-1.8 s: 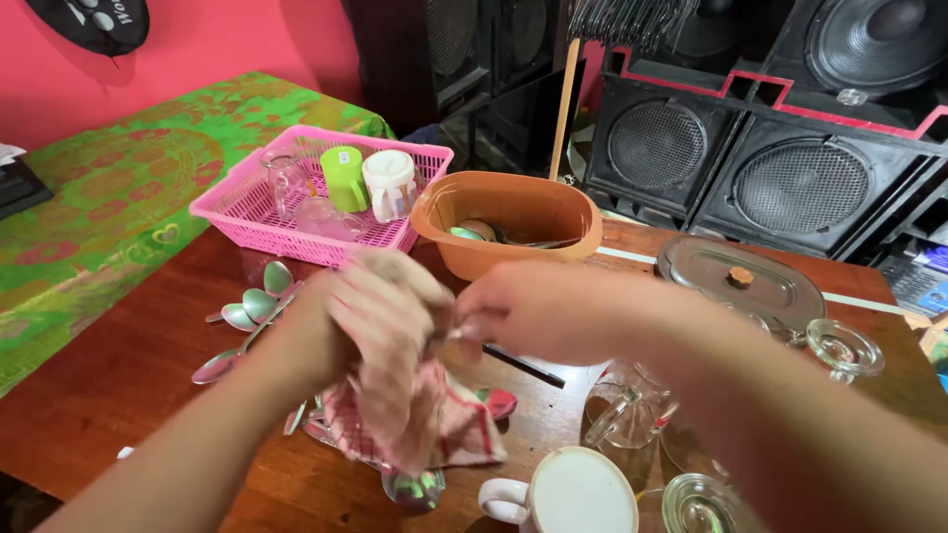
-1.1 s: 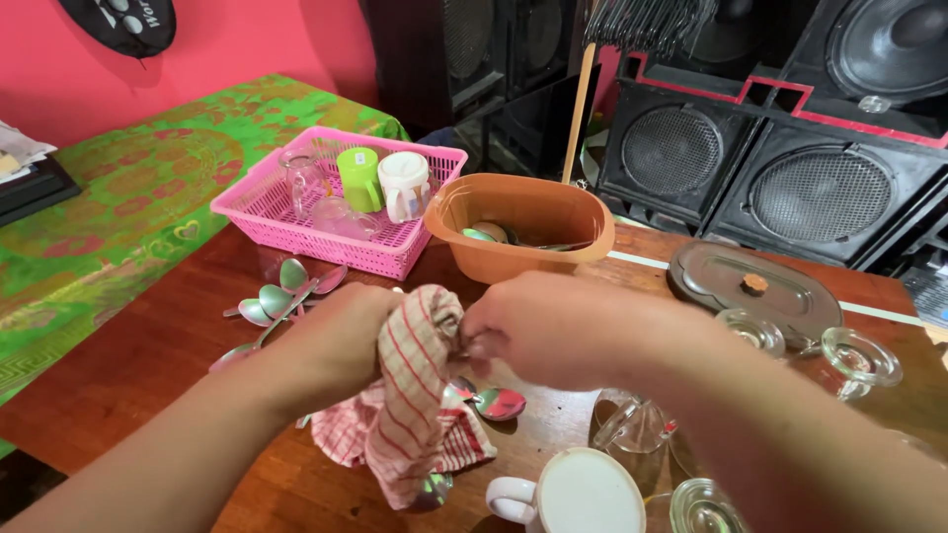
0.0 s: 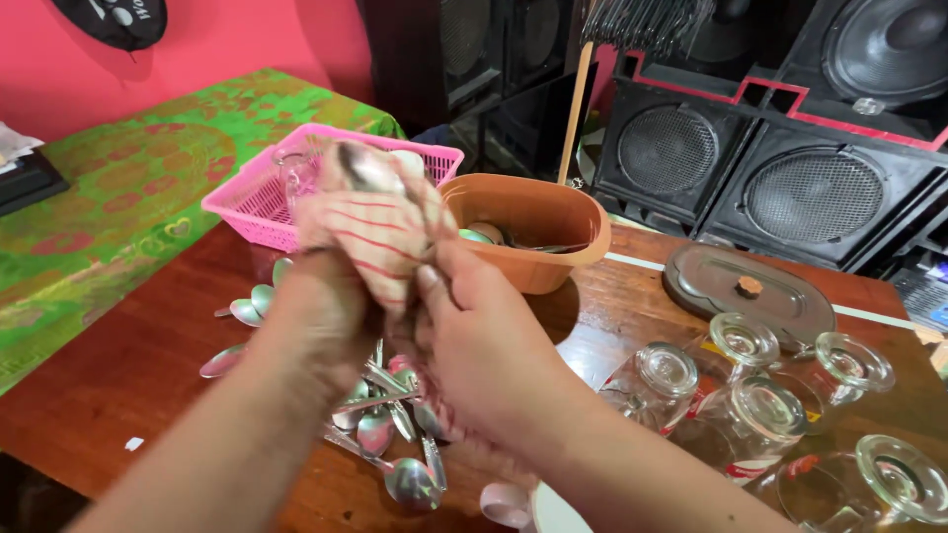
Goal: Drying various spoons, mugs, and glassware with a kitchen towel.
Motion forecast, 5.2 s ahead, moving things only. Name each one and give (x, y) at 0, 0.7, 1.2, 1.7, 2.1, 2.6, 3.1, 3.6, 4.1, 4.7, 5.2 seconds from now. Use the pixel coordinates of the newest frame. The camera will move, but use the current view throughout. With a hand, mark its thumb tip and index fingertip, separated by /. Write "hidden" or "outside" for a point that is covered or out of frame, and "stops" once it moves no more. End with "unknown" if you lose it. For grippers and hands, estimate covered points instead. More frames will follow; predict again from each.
red-striped cream kitchen towel: (378, 244) (374, 299) (365, 342) (363, 261) (392, 287) (414, 348) (442, 362) (443, 379) (413, 345) (372, 306) (382, 292)
metal spoon: (378, 178) (416, 291) (425, 307) (418, 292) (401, 227) (393, 444) (483, 421) (488, 437) (375, 251) (357, 241) (359, 196)
left hand: (380, 260)/(383, 264) (358, 187)/(374, 194) (369, 265)/(397, 273) (347, 214)/(356, 213) (375, 261)/(388, 248) (385, 289)/(396, 272) (435, 307)/(451, 309) (445, 301)/(463, 320) (339, 260)/(342, 247) (333, 263)/(328, 245) (387, 238)/(404, 240)
right hand: (410, 273)/(397, 289) (423, 303)/(422, 342) (466, 315)/(458, 341) (425, 313)/(411, 347) (427, 304)/(420, 332) (428, 269)/(455, 266) (448, 278)/(431, 261) (431, 277)/(422, 263) (442, 328)/(417, 333) (433, 322)/(431, 329) (410, 294)/(392, 325)

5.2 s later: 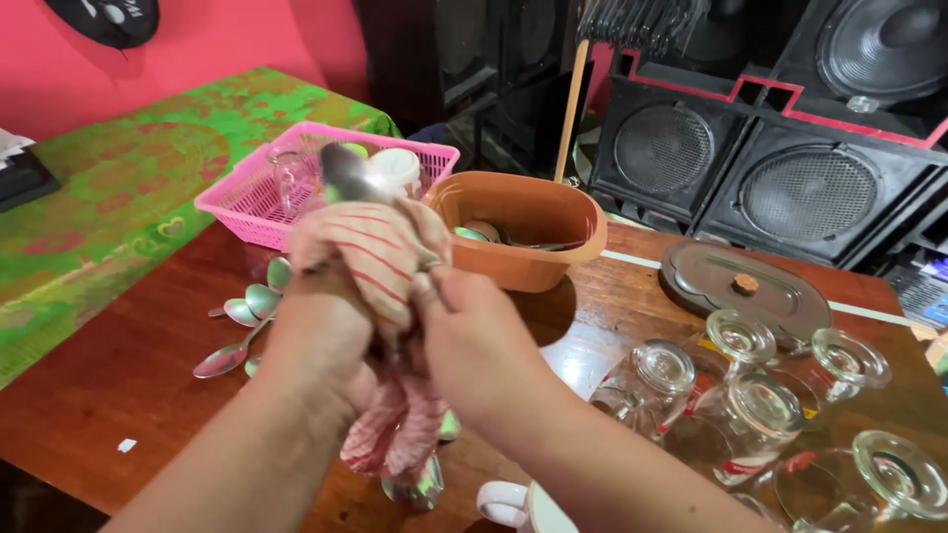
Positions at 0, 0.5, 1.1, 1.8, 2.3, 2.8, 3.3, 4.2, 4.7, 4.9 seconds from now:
red-striped cream kitchen towel: (382, 281) (415, 325) (474, 378) (488, 375) (480, 352) (451, 381) (433, 417) (381, 403) (396, 430) (438, 460)
metal spoon: (360, 184) (413, 198) (519, 239) (491, 233) hidden hidden hidden hidden hidden hidden
white mug with red lettering: (539, 511) (539, 511) (539, 511) (539, 511) (539, 511) (539, 511) outside outside (504, 350) (518, 371)
left hand: (389, 227)/(405, 229) (398, 256)/(402, 240) (464, 336)/(491, 343) (480, 271)/(497, 278) (461, 273)/(474, 287) (432, 303)/(459, 315) (412, 366)/(435, 356) (350, 366)/(372, 354) (374, 287)/(395, 263) (449, 359)/(446, 317)
right hand: (410, 284)/(392, 315) (435, 230)/(409, 251) (526, 215)/(509, 217) (473, 251)/(442, 266) (598, 243)/(570, 258) (595, 498)/(557, 399) outside/(534, 470) (495, 469)/(504, 374) (529, 253)/(462, 277) (525, 254)/(463, 287)

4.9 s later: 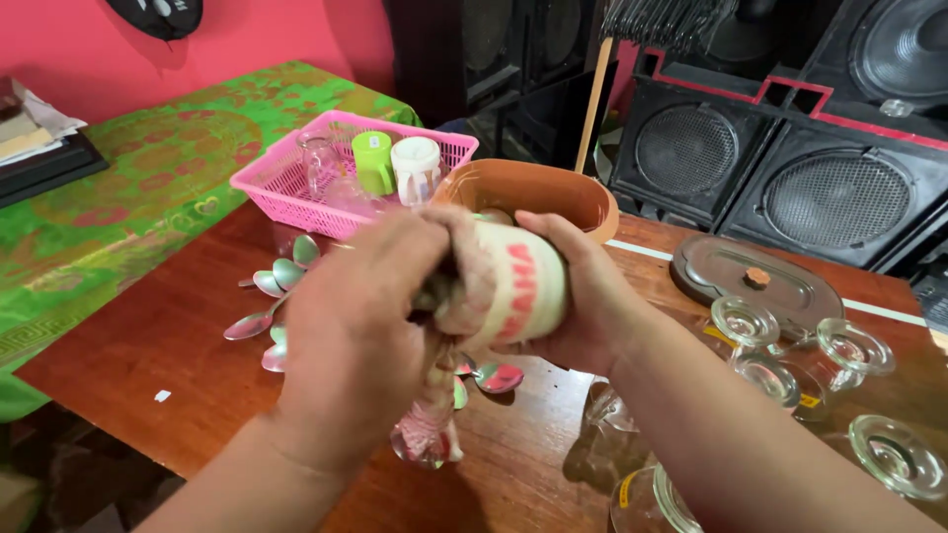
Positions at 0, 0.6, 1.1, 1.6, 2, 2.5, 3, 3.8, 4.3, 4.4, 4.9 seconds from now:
red-striped cream kitchen towel: (437, 370) (459, 477) (447, 438) (329, 299) (395, 256) (460, 433) (461, 428) (463, 447) (483, 469) (495, 475) (471, 470)
white mug with red lettering: (507, 284) (507, 313) (490, 261) (519, 245) (506, 273) (505, 268) (494, 258) (485, 289) (488, 275) (496, 267) (503, 268)
left hand: (450, 287)/(449, 246) (471, 399)/(483, 348) (506, 340)/(468, 281) (348, 220)/(385, 213) (541, 393)/(511, 278) (535, 330)/(527, 249) (515, 330)/(536, 264) (497, 380)/(509, 327) (539, 370)/(516, 304) (552, 366)/(542, 275) (466, 395)/(471, 354)
right hand: (525, 211)/(469, 243) (532, 238)/(491, 275) (532, 180)/(491, 216) (576, 181)/(519, 205) (546, 194)/(500, 230) (567, 186)/(521, 203) (572, 181)/(514, 194) (514, 180)/(467, 227) (497, 211)/(457, 192) (523, 185)/(468, 183) (539, 173)/(504, 201)

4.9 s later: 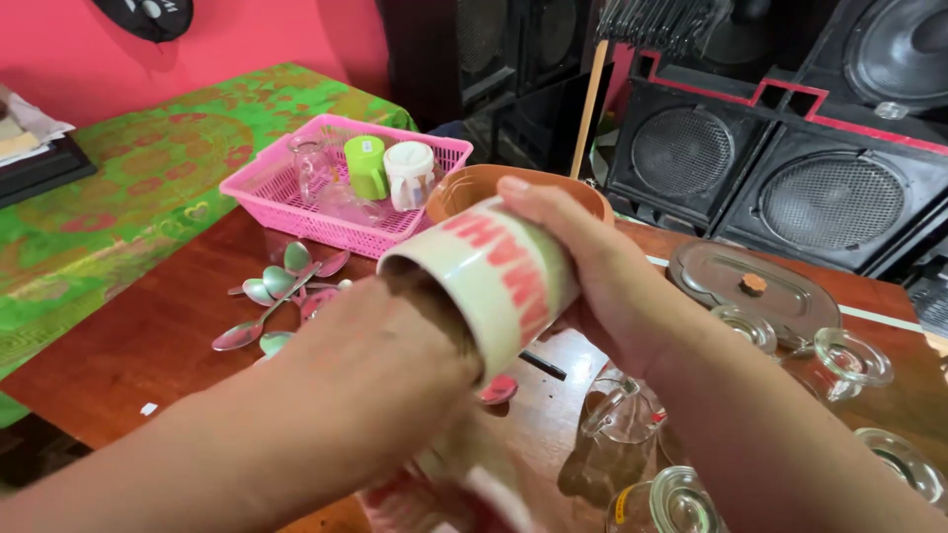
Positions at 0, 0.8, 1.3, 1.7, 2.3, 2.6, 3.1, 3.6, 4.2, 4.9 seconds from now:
red-striped cream kitchen towel: (459, 486) (408, 490) (418, 453) (438, 500) (506, 495) (507, 493) (503, 485) (426, 430) (405, 416) (362, 393)
white mug with red lettering: (486, 281) (460, 260) (469, 247) (509, 295) (510, 285) (515, 296) (513, 303) (447, 276) (429, 252) (434, 300)
left hand: (453, 409)/(458, 366) (483, 385)/(495, 310) (497, 336)/(492, 271) (480, 407)/(487, 323) (543, 357)/(529, 298) (573, 379)/(568, 307) (570, 409)/(576, 310) (504, 351)/(529, 299) (473, 344)/(475, 257) (336, 202)/(430, 221)
right hand: (522, 184)/(488, 211) (511, 182)/(463, 166) (504, 204)/(491, 165) (536, 206)/(505, 214) (532, 231)/(521, 207) (544, 238)/(522, 232) (542, 216)/(511, 236) (475, 201)/(459, 205) (456, 170)/(435, 178) (512, 278)/(466, 295)

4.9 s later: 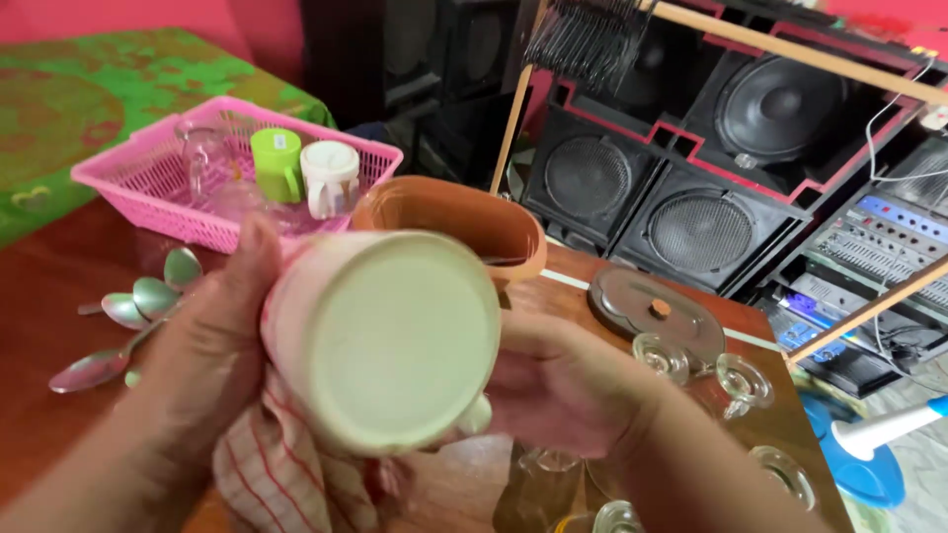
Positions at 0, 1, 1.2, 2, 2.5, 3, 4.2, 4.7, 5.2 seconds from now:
red-striped cream kitchen towel: (281, 466) (353, 286) (358, 254) (264, 411) (321, 371) (361, 334) (235, 283) (320, 279) (303, 319)
white mug with red lettering: (378, 338) (411, 329) (421, 337) (322, 395) (366, 391) (399, 382) (283, 432) (370, 423) (391, 393)
left hand: (258, 215)/(377, 242) (341, 263)/(429, 306) (363, 306)/(395, 264) (267, 261)/(328, 301) (301, 260)/(359, 253) (332, 310)/(391, 253) (222, 227)/(314, 243) (341, 312)/(381, 270) (306, 339)/(379, 379)
right hand: (471, 315)/(410, 327) (362, 348)/(366, 322) (355, 341)/(341, 300) (280, 470)/(286, 413) (333, 429)/(350, 398) (394, 387)/(377, 349) (259, 526)/(274, 465) (331, 437)/(325, 385) (355, 413)/(351, 369)

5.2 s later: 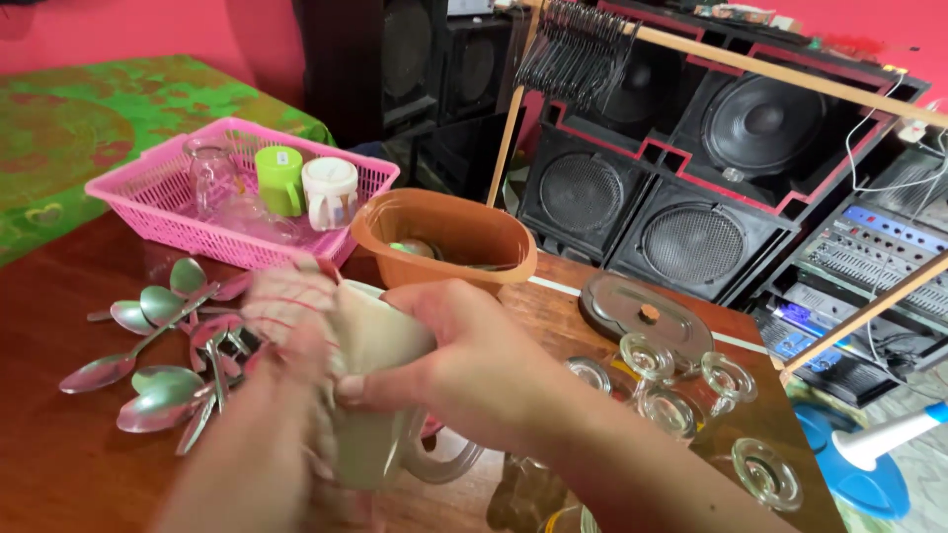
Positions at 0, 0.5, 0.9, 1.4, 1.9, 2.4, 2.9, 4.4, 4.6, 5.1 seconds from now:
red-striped cream kitchen towel: (296, 318) (219, 503) (295, 223) (298, 245) (250, 251) (217, 269) (283, 372) (375, 503) (319, 445) (298, 458)
white mug with red lettering: (378, 378) (323, 394) (266, 381) (284, 399) (288, 376) (330, 353) (336, 260) (395, 378) (389, 360) (365, 358)
left hand: (300, 336)/(367, 377) (293, 280)/(354, 329) (229, 252)/(318, 262) (226, 302)/(298, 298) (243, 255)/(339, 264) (216, 283)/(261, 280) (242, 284)/(305, 274) (406, 422)/(400, 354) (411, 462)/(393, 335) (388, 407)/(378, 304)
right hand: (345, 392)/(342, 356) (328, 351)/(321, 326) (306, 377)/(280, 348) (311, 372)/(291, 348) (337, 288)/(316, 278) (379, 295)/(324, 330) (318, 281)/(415, 210) (377, 281)/(321, 309) (390, 272)/(361, 286) (374, 294)/(354, 259)

